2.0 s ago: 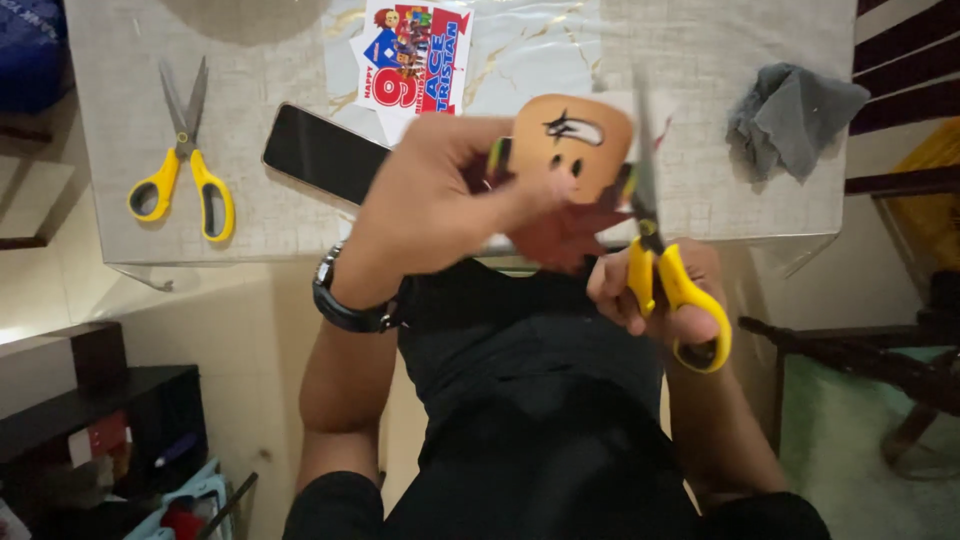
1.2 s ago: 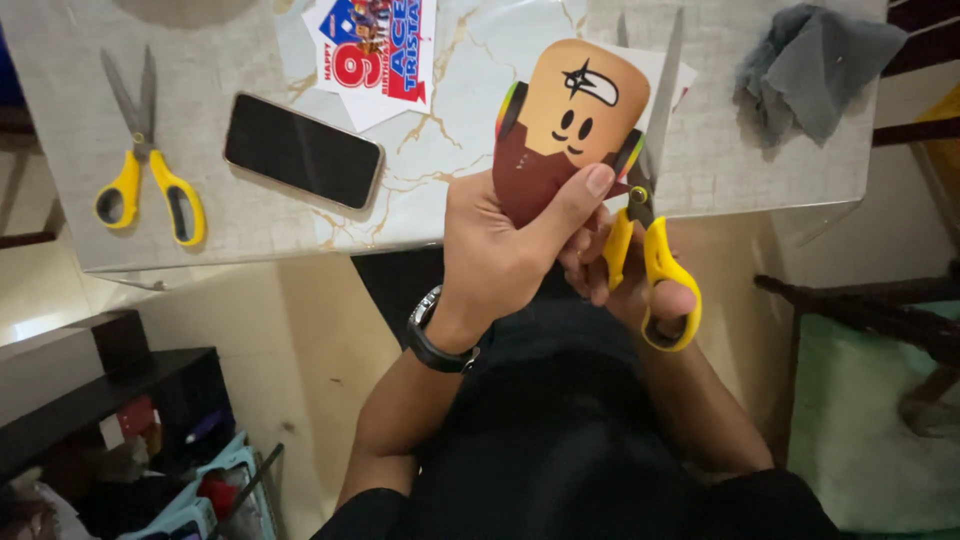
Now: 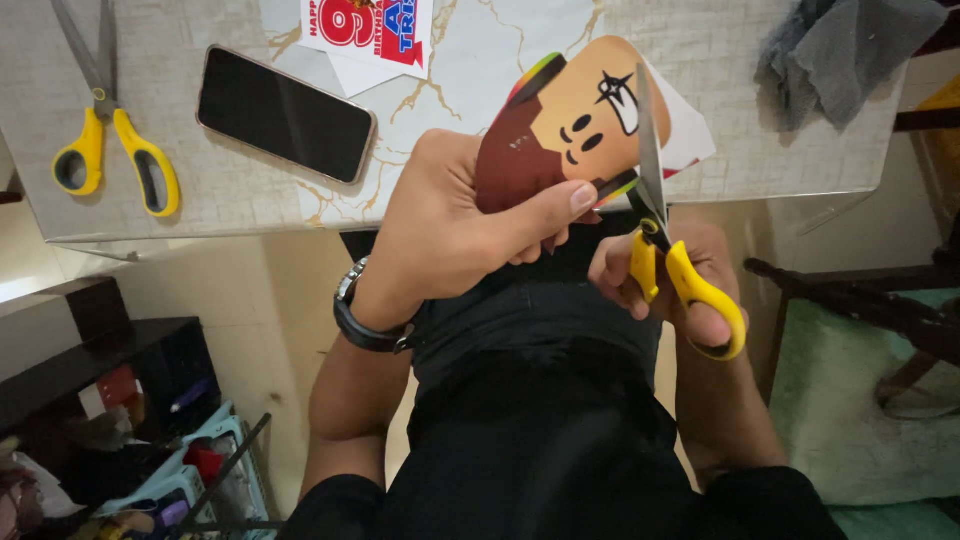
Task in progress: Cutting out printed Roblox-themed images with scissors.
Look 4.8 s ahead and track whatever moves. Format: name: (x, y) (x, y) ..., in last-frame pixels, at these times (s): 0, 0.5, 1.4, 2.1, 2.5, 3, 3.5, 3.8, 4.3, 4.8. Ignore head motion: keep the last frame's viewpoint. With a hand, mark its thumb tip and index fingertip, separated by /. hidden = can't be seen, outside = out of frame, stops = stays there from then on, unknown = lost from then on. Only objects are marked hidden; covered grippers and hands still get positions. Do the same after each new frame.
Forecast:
yellow-handled scissors: (660, 240) (661, 248) (647, 267) (642, 275) (644, 271) (641, 276) (666, 272) (652, 285) (651, 294) (663, 305)
Roblox head cutout: (578, 138) (581, 156) (569, 181) (569, 187) (560, 187) (551, 215) (586, 263) (563, 269) (559, 278) (574, 276)
left hand: (583, 193)/(576, 209) (583, 215)/(572, 230) (571, 242)/(562, 249) (569, 250)/(550, 266) (583, 253)/(581, 254) (542, 243)/(548, 220) (596, 276)/(599, 258) (588, 273)/(590, 257) (579, 265)/(573, 271) (595, 258)/(582, 267)
right hand: (724, 328)/(629, 283) (737, 340)/(629, 294) (725, 363)/(609, 303) (719, 370)/(611, 314) (728, 365)/(598, 300) (740, 369)/(606, 307) (744, 375)/(615, 274) (741, 385)/(618, 319) (723, 372)/(591, 310) (678, 349)/(589, 285)

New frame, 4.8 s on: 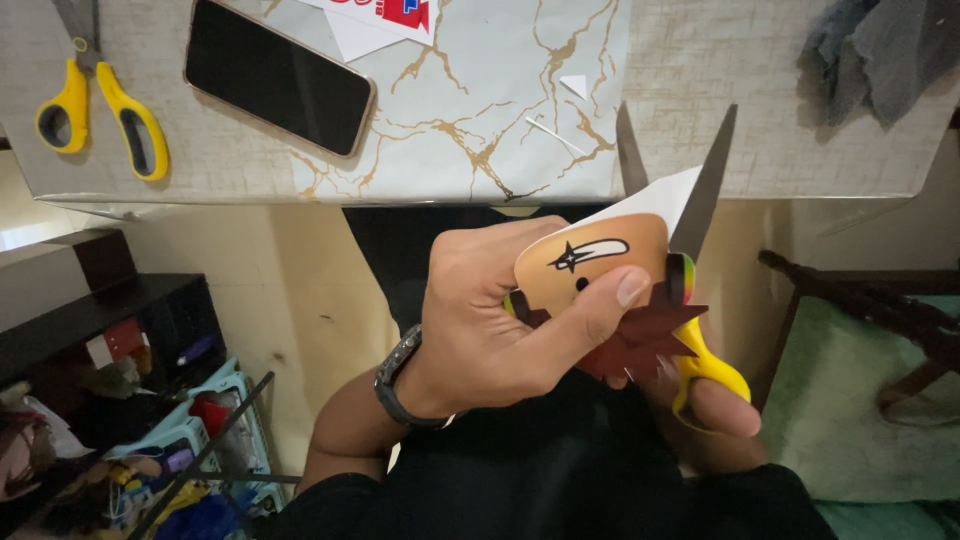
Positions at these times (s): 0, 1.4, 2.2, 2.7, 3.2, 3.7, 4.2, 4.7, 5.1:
yellow-handled scissors: (686, 307) (668, 298) (682, 267) (693, 273) (700, 278) (692, 283) (677, 286) (677, 283) (670, 279)
Roblox head cutout: (603, 293) (581, 298) (588, 242) (607, 210) (612, 229) (592, 240) (565, 233) (567, 231) (556, 227)
left hand: (629, 277)/(612, 282) (596, 287)/(595, 284) (556, 302)/(593, 236) (587, 255)/(589, 247) (598, 255)/(607, 262) (574, 253)/(582, 253) (552, 252)/(557, 265) (556, 251)/(560, 267) (545, 247)/(551, 260)
right hand: (698, 358)/(607, 278) (732, 422)/(633, 339) (702, 390)/(615, 313) (701, 383)/(627, 297) (671, 320)/(632, 277) (727, 407)/(635, 290) (704, 406)/(642, 318) (734, 402)/(648, 327) (702, 394)/(651, 325)

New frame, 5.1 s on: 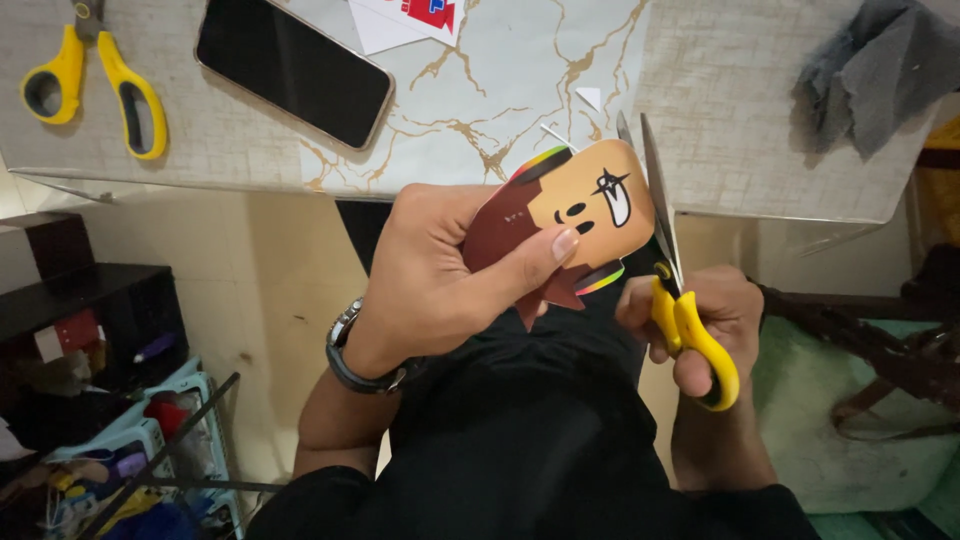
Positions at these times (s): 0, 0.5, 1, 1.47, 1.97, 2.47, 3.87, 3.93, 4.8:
yellow-handled scissors: (670, 280) (667, 280) (650, 252) (766, 181) (710, 167) (827, 187) outside outside (807, 133)
Roblox head cutout: (564, 225) (562, 223) (556, 194) (556, 169) (595, 194) (584, 8) hidden hidden hidden
colorful birthday print: (413, 12) (413, 12) (413, 12) (413, 12) (413, 12) (413, 12) outside outside (528, 152)
left hand: (566, 238)/(567, 253) (564, 238)/(568, 253) (561, 201)/(559, 216) (537, 184)/(553, 158) (592, 146)/(585, 135) unknown
right hand: (702, 390)/(646, 326) (700, 390)/(650, 332) (665, 350)/(634, 306) (686, 223)/(697, 201) (631, 228)/(654, 193) (721, 209)/(750, 194) (680, 3)/outside (616, 27)/outside (726, 171)/(758, 120)

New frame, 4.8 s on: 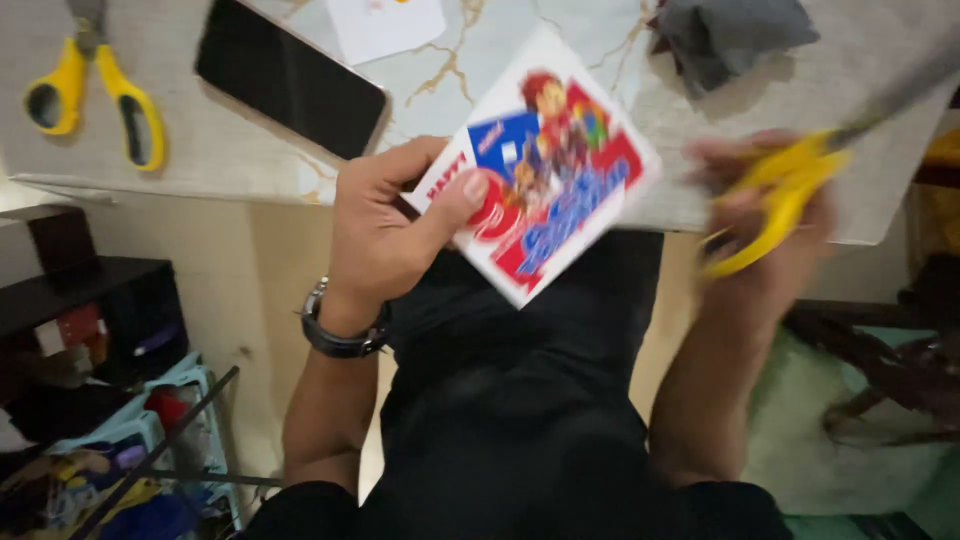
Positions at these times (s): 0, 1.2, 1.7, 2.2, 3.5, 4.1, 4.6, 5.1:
yellow-handled scissors: (810, 154) outside (668, 62) (650, 132) (746, 197) (669, 283) (668, 311) (679, 301)
colorful birthday print: (537, 172) outside (540, 8) stops
Roblox builder figure print: (386, 23) outside (481, 144) (482, 176) (556, 139) (564, 127) (598, 129) (589, 119)
left hand: (474, 186)/(481, 176) outside (459, 231)/outside (428, 176)/(434, 109) (540, 235)/(541, 227) (542, 238)/(546, 229) (597, 245)/(589, 264) (595, 253)/(585, 268)
right hand: (730, 189)/(761, 139) outside (625, 115)/(640, 65) (548, 211)/(592, 146) (758, 279)/(683, 190) (631, 353)/(622, 278) (685, 428)/(610, 312) (717, 422)/(619, 309)

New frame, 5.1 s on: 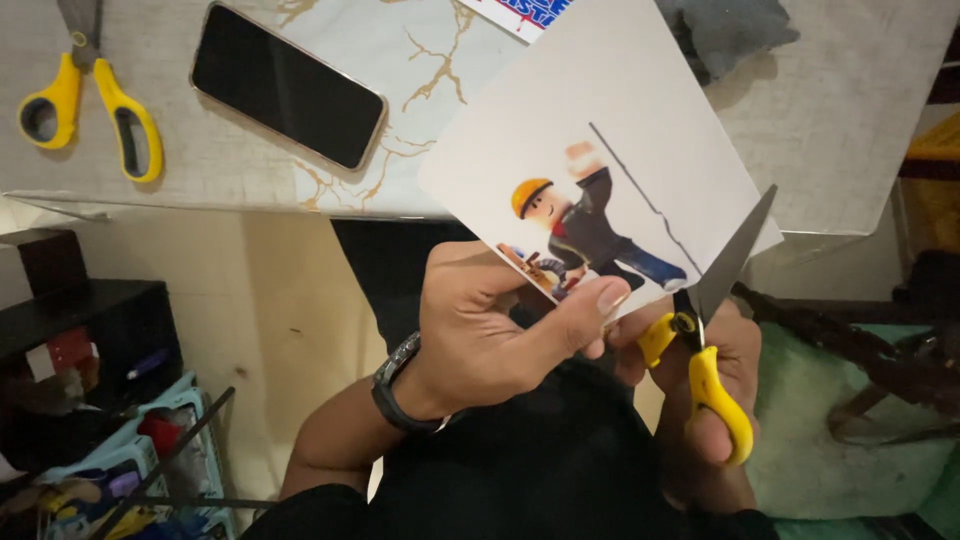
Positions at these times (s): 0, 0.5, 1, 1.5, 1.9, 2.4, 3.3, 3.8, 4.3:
yellow-handled scissors: (691, 327) (662, 327) (655, 331) (657, 330) (657, 329) (641, 306) (645, 310) (640, 306) (694, 247)
Roblox builder figure print: (603, 158) (560, 163) (554, 174) (550, 181) (559, 182) (543, 161) (585, 149) (594, 145) (667, 76)
left hand: (608, 286)/(598, 300) (618, 285)/(617, 294) (622, 294)/(616, 266) (620, 297)/(605, 249) (625, 300)/(610, 225) (612, 279)/(603, 306) (584, 258)/(565, 269) (562, 249)/(552, 266) (408, 270)/(382, 276)
right hand: (734, 455)/(629, 332) (711, 449)/(608, 336) (710, 465)/(612, 355) (700, 454)/(617, 365) (705, 454)/(617, 357) (690, 431)/(603, 335) (700, 432)/(628, 359) (692, 427)/(606, 338) (744, 377)/(647, 303)

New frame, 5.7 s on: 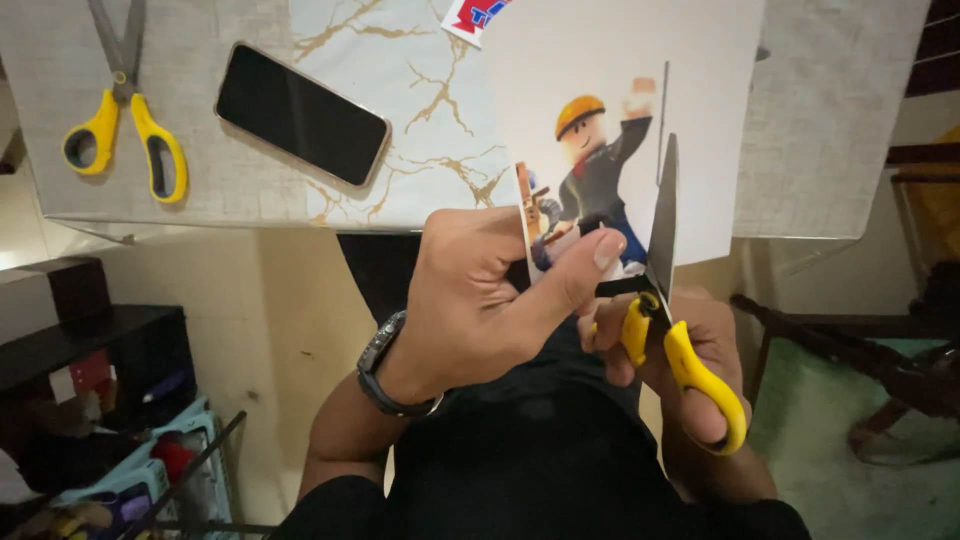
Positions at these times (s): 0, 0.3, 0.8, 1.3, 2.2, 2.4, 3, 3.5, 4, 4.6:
yellow-handled scissors: (658, 307) (665, 314) (656, 312) (648, 307) (637, 303) (638, 307) (639, 306) (643, 312) (646, 309) (651, 311)
Roblox builder figure print: (622, 135) (646, 137) (650, 134) (637, 130) (627, 144) (633, 144) (627, 143) (637, 154) (632, 154) (626, 154)
left hand: (608, 242)/(591, 272) (612, 247)/(585, 288) (612, 251)/(584, 295) (603, 247)/(568, 291) (565, 224)/(533, 254) (568, 226)/(537, 258) (574, 231)/(548, 262) (574, 243)/(529, 276) (585, 241)/(563, 269) (597, 246)/(591, 272)
right hand: (725, 424)/(611, 333) (736, 436)/(628, 344) (731, 424)/(621, 349) (713, 415)/(615, 346) (712, 406)/(605, 340) (710, 418)/(616, 359) (698, 410)/(605, 347) (707, 417)/(606, 350) (699, 395)/(608, 334) (710, 414)/(604, 343)

